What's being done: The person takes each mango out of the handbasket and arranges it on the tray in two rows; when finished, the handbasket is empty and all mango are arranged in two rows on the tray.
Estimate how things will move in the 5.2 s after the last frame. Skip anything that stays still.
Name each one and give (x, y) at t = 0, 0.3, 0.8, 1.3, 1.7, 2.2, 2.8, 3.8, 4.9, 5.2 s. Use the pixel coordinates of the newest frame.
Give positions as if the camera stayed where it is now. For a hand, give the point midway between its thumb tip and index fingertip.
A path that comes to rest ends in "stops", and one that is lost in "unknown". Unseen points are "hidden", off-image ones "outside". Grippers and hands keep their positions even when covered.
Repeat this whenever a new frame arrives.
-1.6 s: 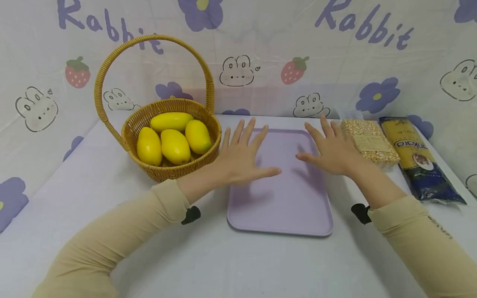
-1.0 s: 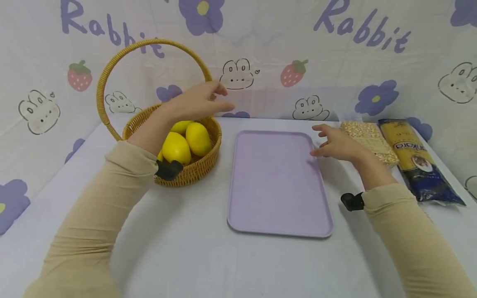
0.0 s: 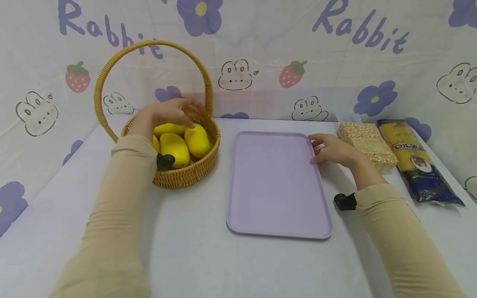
yellow mango: (197, 140) (197, 140) (198, 140) (200, 139) (200, 138) (199, 129) (218, 100) (271, 92) (291, 131) (290, 134)
left hand: (207, 121) (206, 131) (208, 138) (208, 139) (207, 139) (208, 130) (225, 105) (272, 98) (290, 131) (288, 133)

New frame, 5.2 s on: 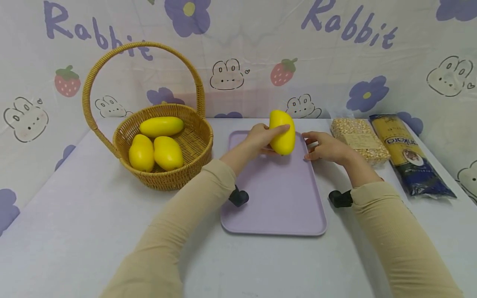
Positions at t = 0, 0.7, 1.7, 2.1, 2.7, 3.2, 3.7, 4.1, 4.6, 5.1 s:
left hand: (281, 131) (285, 135) (285, 137) (285, 137) (279, 116) (259, 96) (217, 87) (198, 93) (192, 110) (191, 124)

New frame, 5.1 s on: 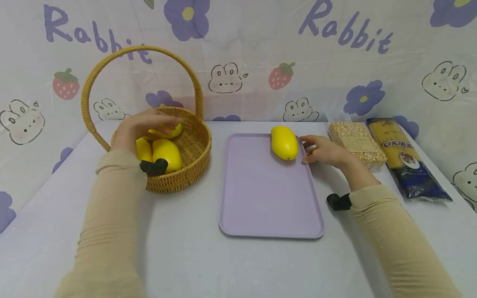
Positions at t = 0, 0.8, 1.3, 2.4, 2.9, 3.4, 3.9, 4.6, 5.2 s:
yellow mango: (167, 155) (169, 154) (171, 154) (202, 115) (232, 104) (249, 105) (258, 118) (255, 137) (254, 142)
left hand: (189, 126) (193, 142) (193, 145) (214, 104) (238, 92) (252, 96) (260, 110) (255, 127) (254, 133)

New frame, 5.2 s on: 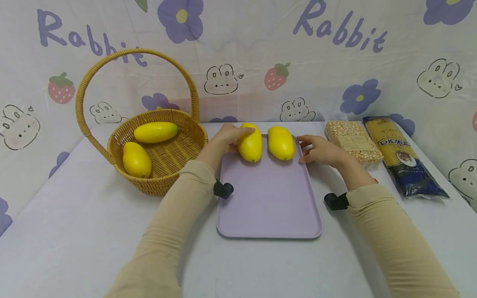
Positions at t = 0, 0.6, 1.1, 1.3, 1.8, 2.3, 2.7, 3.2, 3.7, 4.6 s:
left hand: (251, 133) (248, 133) (247, 124) (246, 117) (231, 101) (206, 100) (190, 101) (178, 106) (176, 114) (180, 128)

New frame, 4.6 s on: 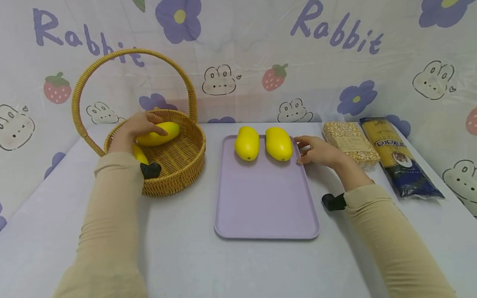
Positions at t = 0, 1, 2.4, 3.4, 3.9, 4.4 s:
yellow mango: (158, 133) (170, 128) (255, 120) (288, 159) (292, 177) (291, 185)
left hand: (177, 129) (185, 126) (259, 117) (285, 149) (290, 168) (291, 177)

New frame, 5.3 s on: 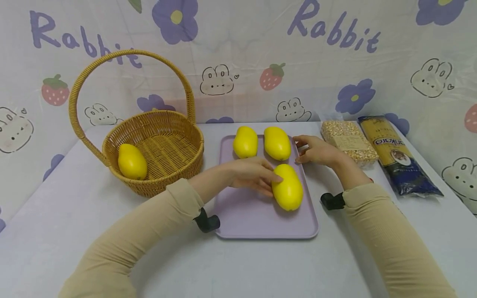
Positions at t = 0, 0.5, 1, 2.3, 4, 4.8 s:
yellow mango: (132, 161) (132, 161) (132, 161) (132, 161) (132, 161) (141, 155)
left hand: (281, 179) (274, 173) (267, 152) (197, 95) (152, 117) (171, 137)

